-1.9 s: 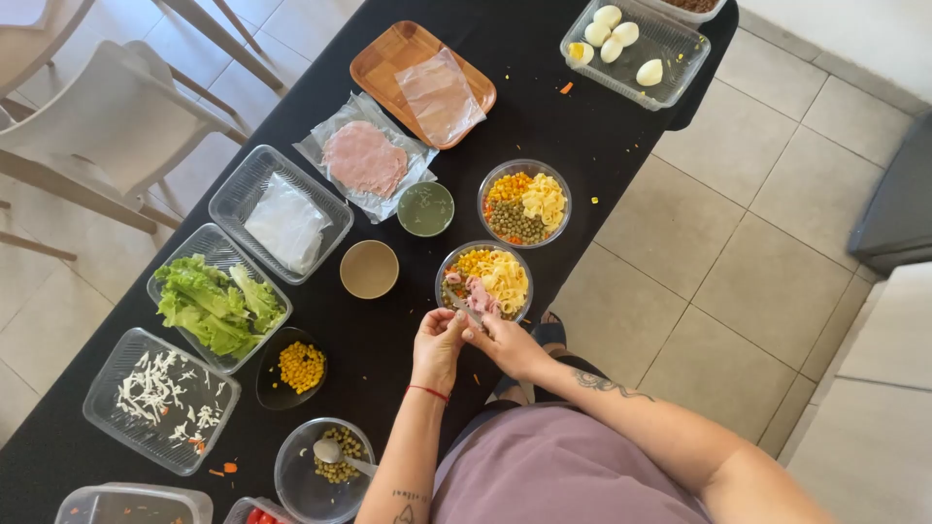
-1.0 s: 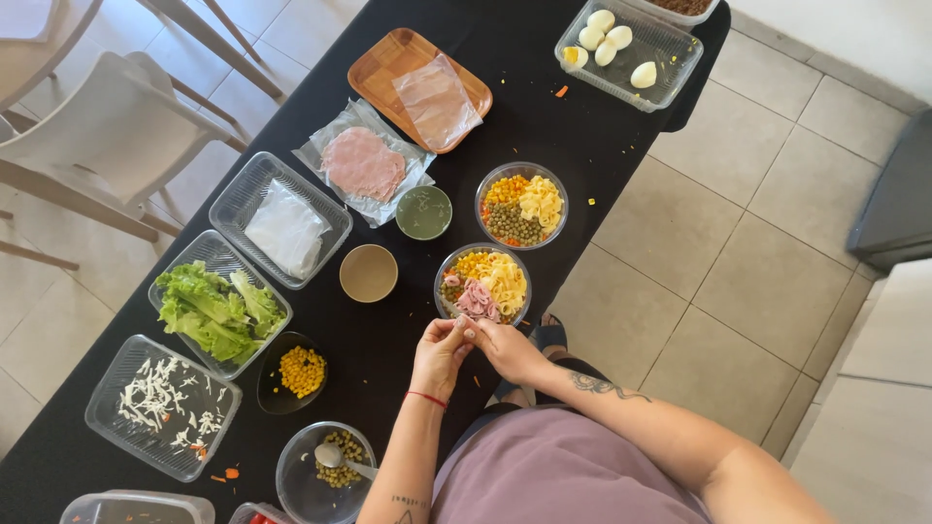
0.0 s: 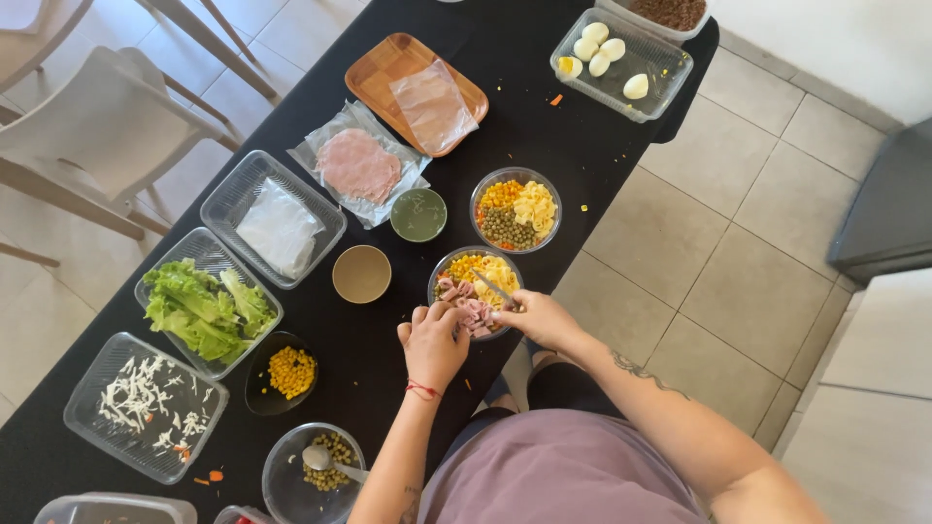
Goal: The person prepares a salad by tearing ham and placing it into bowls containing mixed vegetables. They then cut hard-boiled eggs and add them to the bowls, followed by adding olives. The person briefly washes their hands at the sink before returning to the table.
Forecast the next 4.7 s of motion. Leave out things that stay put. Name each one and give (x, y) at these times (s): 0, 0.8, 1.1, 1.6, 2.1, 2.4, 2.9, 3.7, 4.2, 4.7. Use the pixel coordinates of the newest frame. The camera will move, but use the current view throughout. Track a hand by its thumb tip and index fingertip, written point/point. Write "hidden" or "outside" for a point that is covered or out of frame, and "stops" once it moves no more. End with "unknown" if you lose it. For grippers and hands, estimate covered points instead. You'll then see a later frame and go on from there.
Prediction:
small knife with cream handle: (510, 300) (468, 193) (443, 103) (429, 72) (421, 73) stops
pink ham slice: (357, 164) (357, 164) (357, 164) (353, 160) (352, 163) (350, 160) (344, 156) (333, 150) (316, 116) (411, 99)
left hand: (464, 331)/(463, 320) (388, 237)/(386, 232) (372, 162)/(368, 160) (379, 159)/(374, 155) (358, 149)/(350, 143) (357, 157)/(352, 151) (342, 160)/(343, 155) (321, 142)/(318, 132) (364, 164)/(365, 161) (377, 169)/(376, 168)
right hand: (492, 317)/(504, 315) (497, 211)/(482, 197) (465, 118)/(451, 107) (414, 122)/(399, 105) (373, 152)/(371, 146) (366, 149)/(365, 144) (355, 148)/(351, 144) (330, 131)/(327, 126) (308, 90)/(308, 91) (405, 91)/(390, 74)

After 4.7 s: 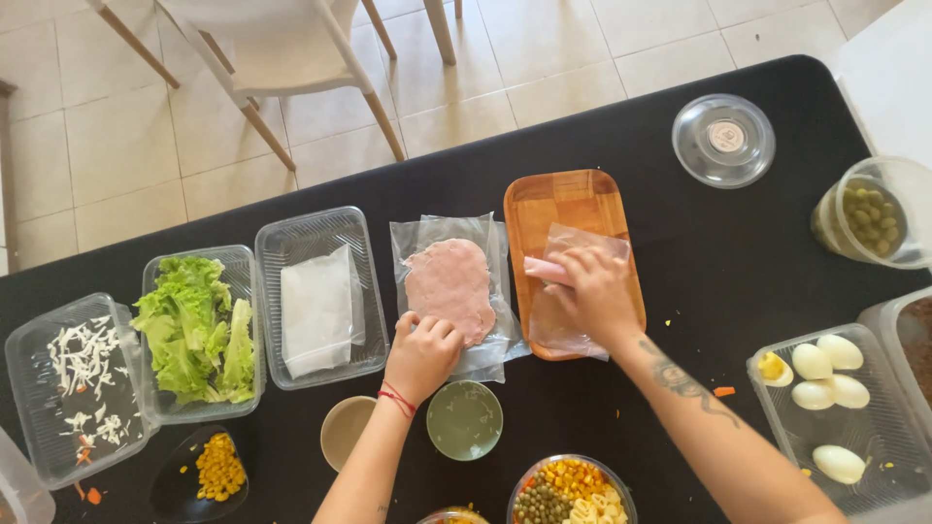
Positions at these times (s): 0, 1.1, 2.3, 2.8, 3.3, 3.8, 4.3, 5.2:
pink ham slice: (556, 272) (555, 269) (555, 269) (555, 269) (551, 266) (554, 252) (493, 402) outside
pink ham slice: (449, 288) (439, 300) (440, 253) (448, 236) (465, 222) (466, 203) outside outside
left hand: (454, 343)/(454, 341) (446, 322)/(448, 317) (443, 284)/(443, 280) (448, 270)/(446, 259) (453, 246)/(453, 231) (439, 222)/(439, 216) (463, 397)/(467, 369) outside
right hand: (552, 288)/(549, 260) (473, 316)/(473, 309) (457, 288)/(461, 275) (458, 261)/(459, 253) (542, 265)/(545, 253) (561, 254)/(559, 243) (486, 425)/(490, 405) (628, 480)/(626, 465)

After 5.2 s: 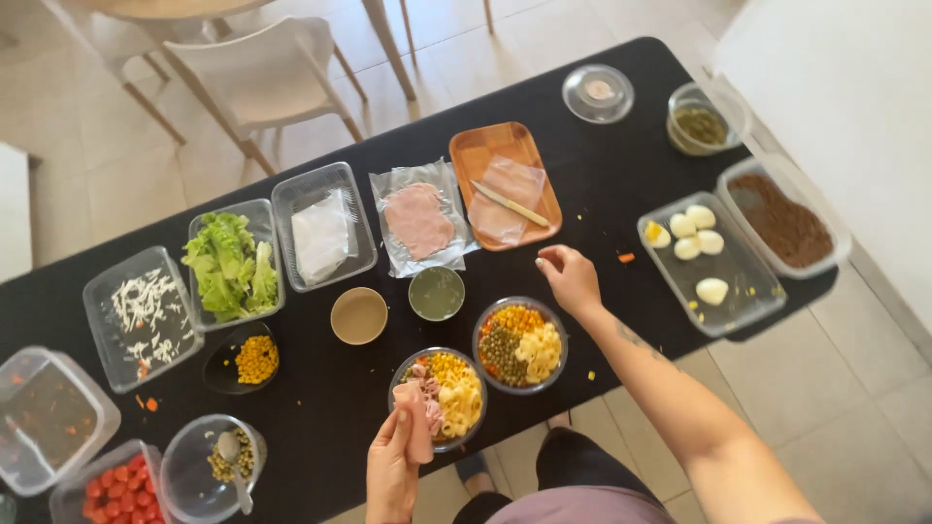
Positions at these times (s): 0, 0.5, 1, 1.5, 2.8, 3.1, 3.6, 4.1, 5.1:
small knife with cream handle: (510, 204) (509, 199) (539, 263) (523, 391) (521, 366) (519, 373) (508, 375) stops
pink ham slice: (421, 425) (464, 402) (475, 380) (501, 413) (505, 382) (501, 387) (494, 395) (497, 387) (499, 386)
pink ham slice: (408, 418) (450, 401) (462, 382) (493, 407) (498, 376) (494, 382) (487, 390) (490, 384) (491, 383)
left hand: (406, 406)/(417, 395) (446, 393)/(445, 383) (463, 364)/(472, 356) (516, 396)/(516, 391) (508, 364)/(507, 363) (505, 367)/(503, 366) (497, 367)/(492, 366) stops
right hand: (540, 261)/(540, 258) (523, 210)/(521, 201) (546, 263)/(539, 274) (511, 393)/(526, 419) (516, 367)/(522, 394) (510, 370)/(526, 410) (506, 372)/(513, 405) stops

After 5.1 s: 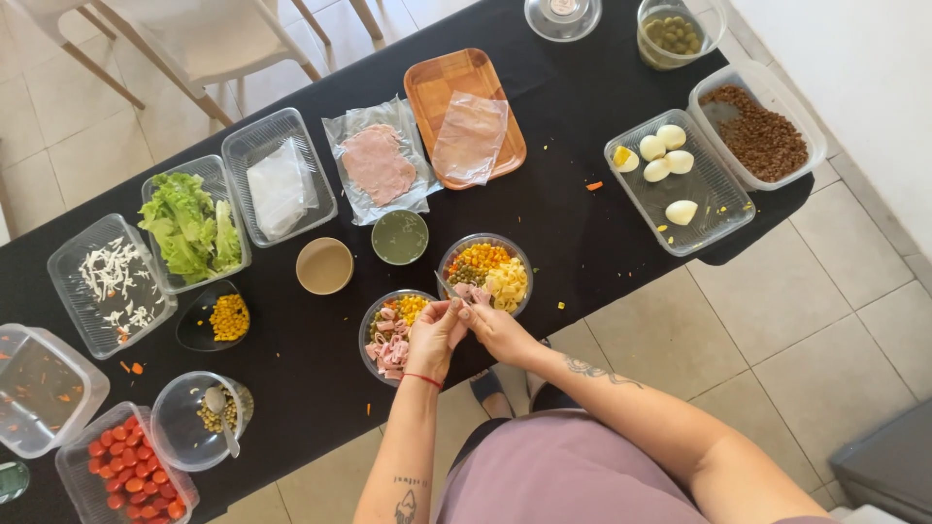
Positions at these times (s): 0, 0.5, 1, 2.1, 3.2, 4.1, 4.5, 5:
small knife with cream handle: (463, 303) (469, 307) (466, 307) (468, 314) (458, 309) (459, 309) (488, 335) (512, 279)
left hand: (458, 296)/(455, 304) (452, 293)/(447, 302) (456, 296)/(454, 305) (456, 301)/(452, 308) (455, 304)/(454, 307) (458, 308)/(456, 308) (450, 301)/(450, 299) (471, 311)/(465, 301)
right hand: (455, 309)/(471, 330) (461, 299)/(475, 329) (462, 306)/(469, 337) (457, 322)/(476, 333) (458, 310)/(461, 329) (451, 308)/(463, 322) (474, 291)/(476, 326) (494, 298)/(511, 297)

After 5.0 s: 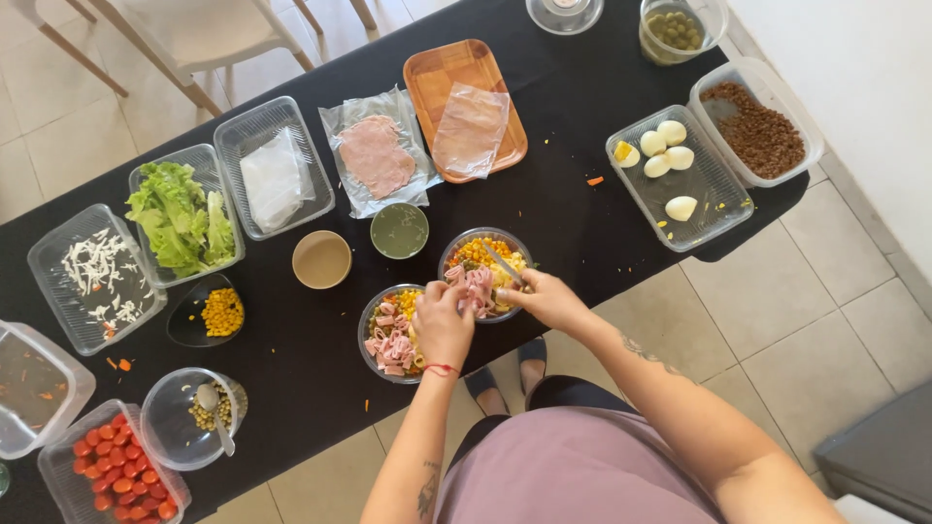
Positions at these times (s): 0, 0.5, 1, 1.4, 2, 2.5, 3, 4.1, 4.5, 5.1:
small knife with cream handle: (514, 275) (493, 279) (509, 271) (441, 340) (429, 339) (511, 328) (534, 330) (558, 132) (543, 123) (543, 123)
clear plastic sheet: (472, 130) (472, 130) (472, 130) (472, 130) (472, 130) (472, 130) (472, 130) (472, 130) (470, 127) (416, 80)
left hand: (473, 307)/(466, 297) (455, 301)/(448, 294) (335, 337)/(332, 326) (409, 377)/(394, 358) (371, 334)/(372, 326) (380, 346)/(383, 341) (386, 350)/(384, 345) (478, 256)/(477, 255) (479, 262)/(476, 257) (455, 274)/(456, 268)
right hand: (497, 295)/(512, 294) (504, 297)/(495, 278) (529, 292)/(514, 262) (474, 342)/(460, 333) (449, 339)/(441, 338) (528, 332)/(513, 323) (548, 334)/(532, 320) (574, 157)/(559, 135) (478, 177)/(469, 136) (404, 99)/(396, 95)

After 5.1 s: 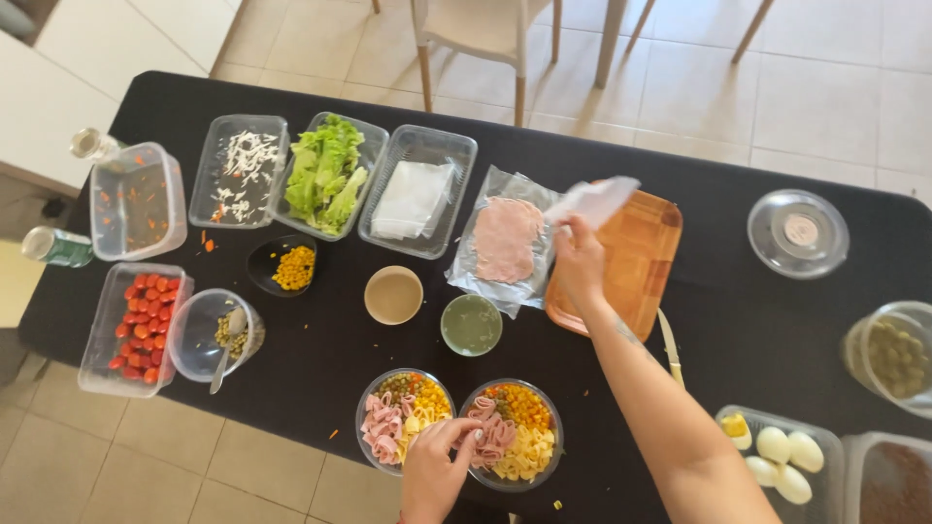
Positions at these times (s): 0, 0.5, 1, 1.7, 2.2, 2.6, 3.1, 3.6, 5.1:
small knife with cream handle: (671, 354) (671, 354) (671, 354) (681, 370) (669, 490) outside outside outside outside
clear plastic sheet: (591, 202) (505, 231) stops
peeled hard-boiled egg: (792, 485) (792, 485) (792, 485) (792, 485) (792, 485) (792, 485) (792, 485) (794, 486) outside
left hand: (474, 435)/(480, 427) (456, 422)/(436, 374) (472, 385)/(464, 370) (469, 475)/(479, 452) outside outside (793, 500)/(799, 477) outside/(845, 518) outside
right hand: (561, 234)/(557, 225) (491, 280)/(494, 256) (604, 366)/(588, 383) (657, 408)/(691, 392) outside/(660, 511) outside outside outside outside

